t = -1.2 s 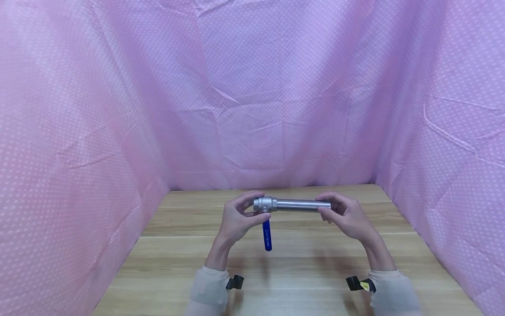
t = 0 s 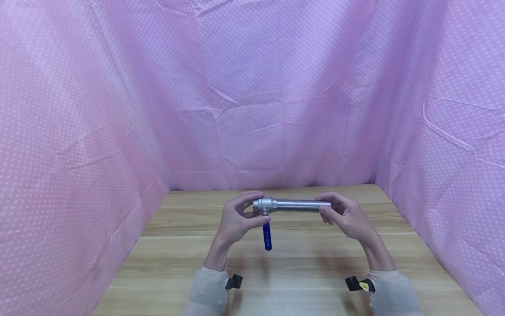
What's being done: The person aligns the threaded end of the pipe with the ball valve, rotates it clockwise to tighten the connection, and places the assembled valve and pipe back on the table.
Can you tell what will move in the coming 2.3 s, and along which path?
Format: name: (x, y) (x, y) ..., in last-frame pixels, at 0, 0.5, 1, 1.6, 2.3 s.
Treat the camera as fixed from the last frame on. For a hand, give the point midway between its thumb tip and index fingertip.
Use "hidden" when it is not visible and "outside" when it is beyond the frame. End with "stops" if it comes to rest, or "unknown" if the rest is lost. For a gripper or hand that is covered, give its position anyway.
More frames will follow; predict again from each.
metal ball valve with blue handle: (265, 206) (265, 207) (265, 212) (267, 221) (268, 228)
threaded steel pipe: (304, 205) (302, 206) (301, 211) (299, 219) (298, 228)
left hand: (264, 210) (263, 209) (265, 214) (268, 223) (270, 231)
right hand: (319, 207) (316, 209) (312, 214) (310, 222) (309, 232)

